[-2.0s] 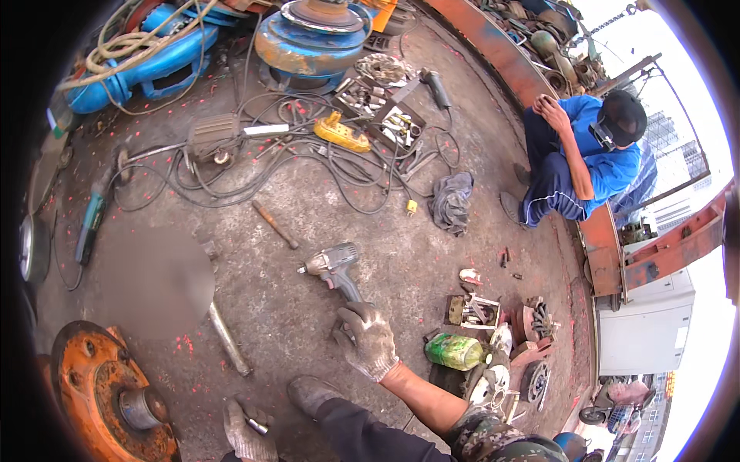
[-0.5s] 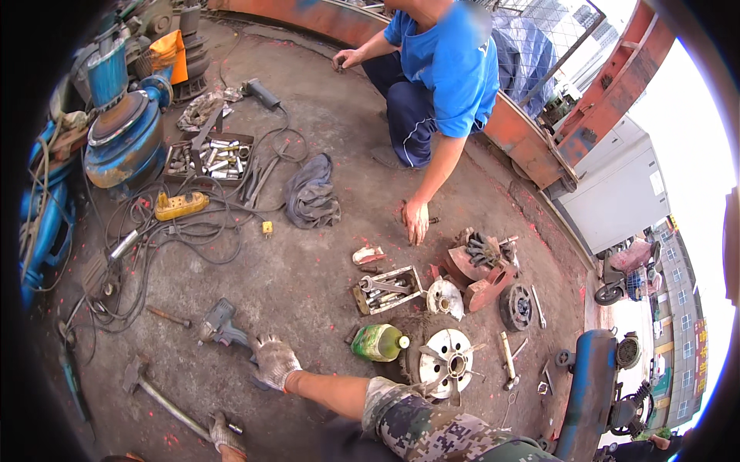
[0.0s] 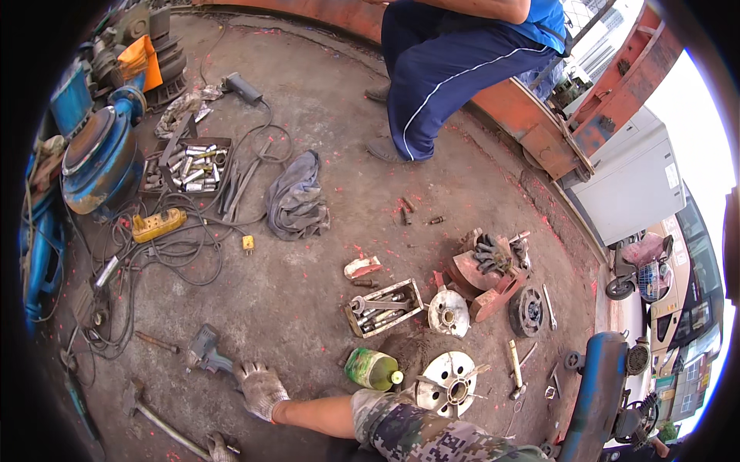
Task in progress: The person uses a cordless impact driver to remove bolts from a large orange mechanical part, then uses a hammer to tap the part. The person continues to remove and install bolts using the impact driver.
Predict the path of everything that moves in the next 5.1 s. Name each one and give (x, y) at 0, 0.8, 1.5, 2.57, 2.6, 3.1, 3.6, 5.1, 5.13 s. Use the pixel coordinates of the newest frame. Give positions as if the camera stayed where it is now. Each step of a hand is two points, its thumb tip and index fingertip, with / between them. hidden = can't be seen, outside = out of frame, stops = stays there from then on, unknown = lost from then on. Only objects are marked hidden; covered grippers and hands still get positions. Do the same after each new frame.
chrome hex bit socket: (232, 449) (233, 461) hidden hidden hidden (223, 435) (242, 457) hidden hidden
dark socket-head bolt: (404, 216) (404, 216) (404, 216) hidden hidden hidden (298, 364) hidden hidden
left hand: (215, 432)/(218, 436) (214, 444)/(216, 446) (217, 450)/(216, 450) (220, 441)/(222, 444) (221, 442)/(222, 445) (226, 431)/(228, 434) (214, 439)/(224, 435) outside outside
right hand: (247, 392)/(238, 363) (451, 238)/(453, 227) (445, 232)/(446, 230) (322, 300)/(320, 301) (320, 306)/(316, 307) (347, 354)/(349, 346) (292, 382)/(295, 367) outside outside

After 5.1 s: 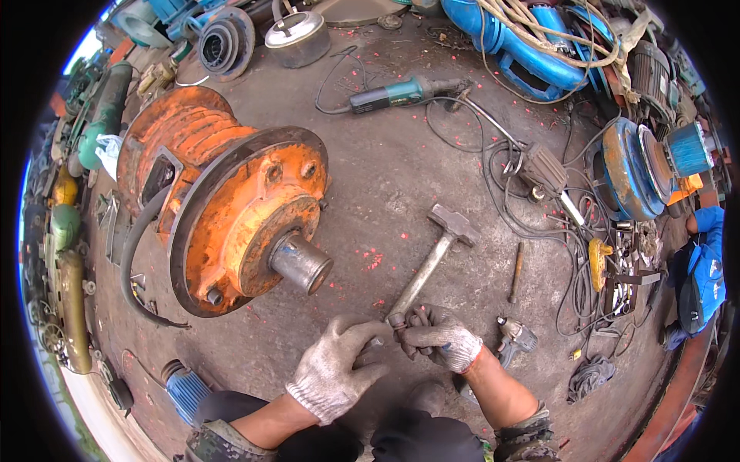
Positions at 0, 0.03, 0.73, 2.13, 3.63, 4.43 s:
chrome hex bit socket: hidden hidden (327, 314) (293, 335) (291, 344) (290, 351)
dark socket-head bolt: hidden hidden (395, 263) hidden (344, 289) (341, 291)
dark socket-head bolt: hidden hidden (394, 261) hidden (342, 287) (340, 288)
dark socket-head bolt: hidden hidden (432, 242) hidden (372, 262) (375, 261)
left hand: (381, 363)/(384, 333) (379, 363)/(388, 330) (329, 281)/(350, 269) (304, 322)/(311, 283) (263, 306)/(291, 279) (261, 307)/(294, 287)
right hand: (405, 335)/(401, 329) (399, 335)/(394, 328) (382, 316)/(392, 234) (315, 326)/(333, 303) (341, 328)/(350, 284) (337, 332)/(346, 288)

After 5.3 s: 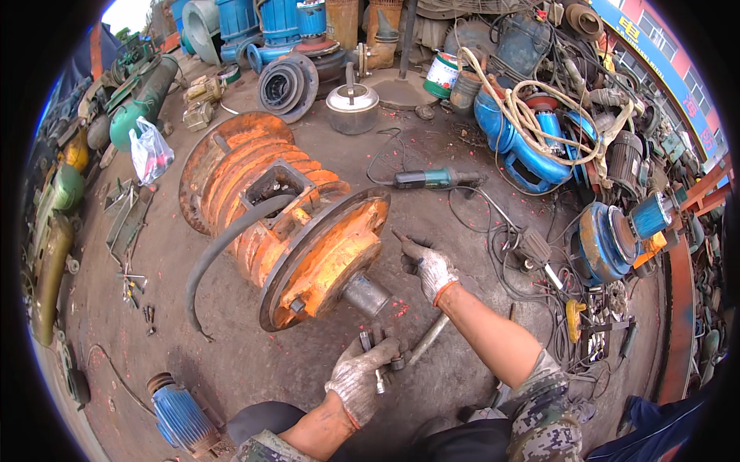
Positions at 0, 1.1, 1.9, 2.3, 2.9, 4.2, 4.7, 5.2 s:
chrome hex bit socket: (373, 367) (379, 378) (380, 359) (372, 359) (371, 377) (399, 383) (391, 382) (387, 376)
dark socket-head bolt: (404, 244) (388, 232) (385, 225) (384, 225) (386, 224) (380, 224) stops
dark socket-head bolt: (394, 351) (404, 355) (397, 357) (388, 356) (375, 358) (324, 319) stops
dark socket-head bolt: (378, 340) (386, 350) (392, 354) (382, 354) (371, 350) hidden hidden hidden
left hand: (390, 344)/(388, 336) (398, 358)/(396, 350) (407, 363)/(405, 356) (395, 356)/(397, 350) (381, 353)/(382, 345) (407, 388)/(418, 394) (402, 385)/(413, 392) (399, 378)/(410, 387)
right hand: (403, 245)/(402, 242) (389, 245)/(393, 231) (380, 228)/(390, 209) (384, 231)/(396, 220) (403, 218)/(389, 235) (336, 323)/(335, 321) (330, 314)/(331, 313) (335, 317)/(330, 325)

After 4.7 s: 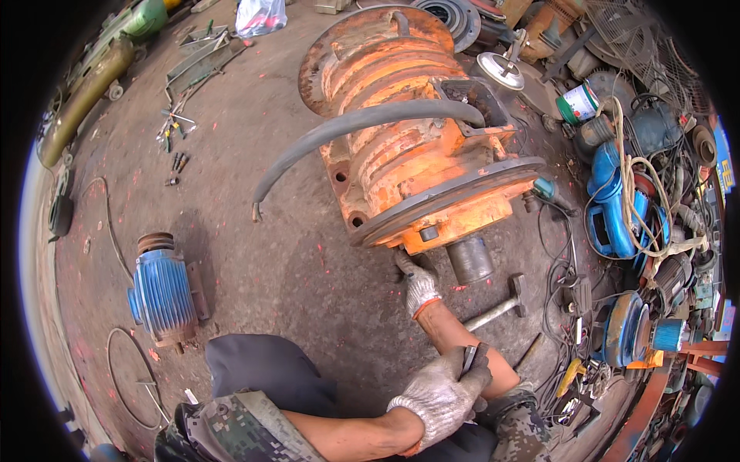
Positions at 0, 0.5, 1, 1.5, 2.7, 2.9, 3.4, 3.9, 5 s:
grey cordless impact driver: (481, 421) (481, 421) (481, 421) (481, 421) (518, 401) (540, 392) (515, 374) (481, 367) (452, 299)
chrome hex bit socket: (468, 359) (466, 351) (458, 341) (459, 361) (460, 370) (460, 366) (438, 342) (413, 327) (392, 326)
dark socket-head bolt: hidden hidden hidden (471, 331) (469, 359) (468, 354) (446, 322) (420, 305) (398, 306)
left hand: (485, 367)/(480, 377) (483, 358)/(479, 370) (481, 348)/(479, 352) (475, 348)/(473, 332) (484, 346)/(470, 341) (477, 345)/(468, 339) (449, 313)/(446, 306) (417, 287)/(422, 287) (391, 282)/(399, 282)
right hand: (399, 253)/(398, 253) (402, 259)/(392, 265) (416, 283)/(407, 295) (495, 337)/(490, 337) (479, 407)/(483, 401) (485, 403)/(491, 390) (451, 389)/(450, 354) (420, 368)/(420, 336) (386, 307)/(359, 280)

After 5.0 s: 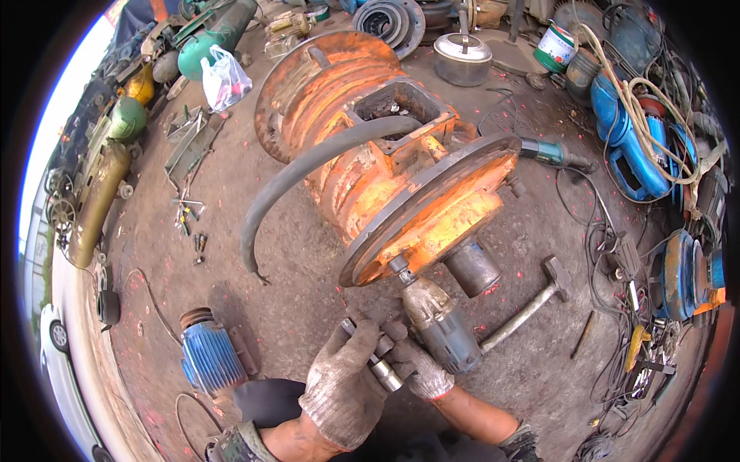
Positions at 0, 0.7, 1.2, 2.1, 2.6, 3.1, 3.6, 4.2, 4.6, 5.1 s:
grey cordless impact driver: (437, 326) (473, 382) (481, 393) (497, 388) (487, 384) (476, 384) (486, 397) (504, 405) stops
chrome hex bit socket: (377, 364) (382, 336) (405, 311) (436, 314) (426, 291) (424, 293) (435, 304) (452, 320) stops
dark socket-head bolt: (380, 343) (374, 312) (436, 332) (411, 316) (407, 308) (404, 302) (402, 296) (412, 301) (406, 297) (417, 302)
dark socket-head bolt: (398, 263) (398, 263) (398, 263) (398, 263) (398, 263) (400, 261) (407, 269) (427, 289) (423, 289) (429, 291)
left hand: (364, 323)/(380, 319) (352, 297)/(375, 290) (421, 308)/(440, 312) (400, 293)/(417, 286) (438, 306)/(446, 305) (382, 292)/(393, 286) (388, 272)/(395, 264) (417, 296)/(425, 282) (381, 273)/(417, 268) (396, 278)/(427, 271)
right hand: (391, 339)/(366, 316) (414, 388)/(416, 363) (434, 376)/(414, 360) (445, 372)/(445, 352) (427, 366)/(435, 342) (420, 365)/(426, 348) (433, 371)/(438, 355) (446, 380)/(449, 365) stops

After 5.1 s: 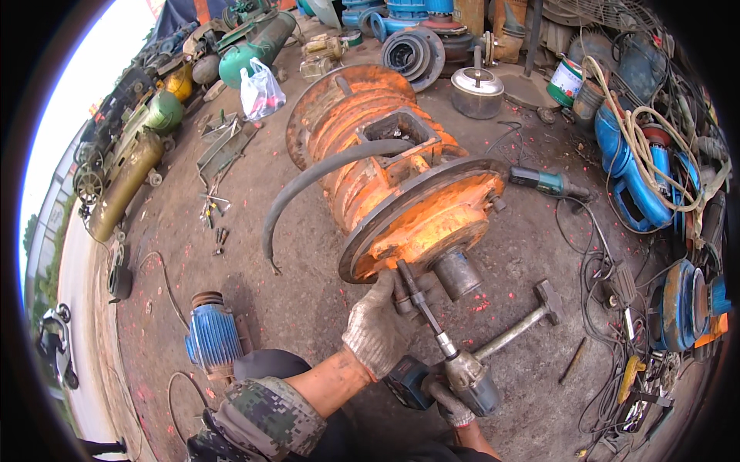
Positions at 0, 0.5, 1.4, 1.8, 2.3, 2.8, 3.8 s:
grey cordless impact driver: (460, 383) (455, 391) (467, 396) (471, 391) (450, 375) (446, 370) (435, 367)
chrome hex bit socket: (437, 331) (427, 342) (434, 343) (433, 343) (419, 319) (413, 311) (403, 304)
dark socket-head bolt: (401, 296) (409, 283) (434, 286) (436, 298) (399, 303) (397, 311) (397, 318)
dark socket-head bolt: (410, 284) (397, 293) (410, 286) (420, 300) (394, 265) (391, 265) (385, 257)
left hand: (385, 271)/(413, 271) (403, 279)/(413, 269) (434, 296)/(439, 275) (412, 272)/(440, 277) (401, 275)/(407, 277) (396, 275)/(402, 277) (398, 279)/(407, 287)
right hand: (427, 387)/(434, 372) (429, 387)/(433, 377) (425, 399)/(431, 380) (441, 405)/(442, 382) (410, 385)/(421, 359) (413, 370)/(417, 345) (417, 359)/(417, 345)

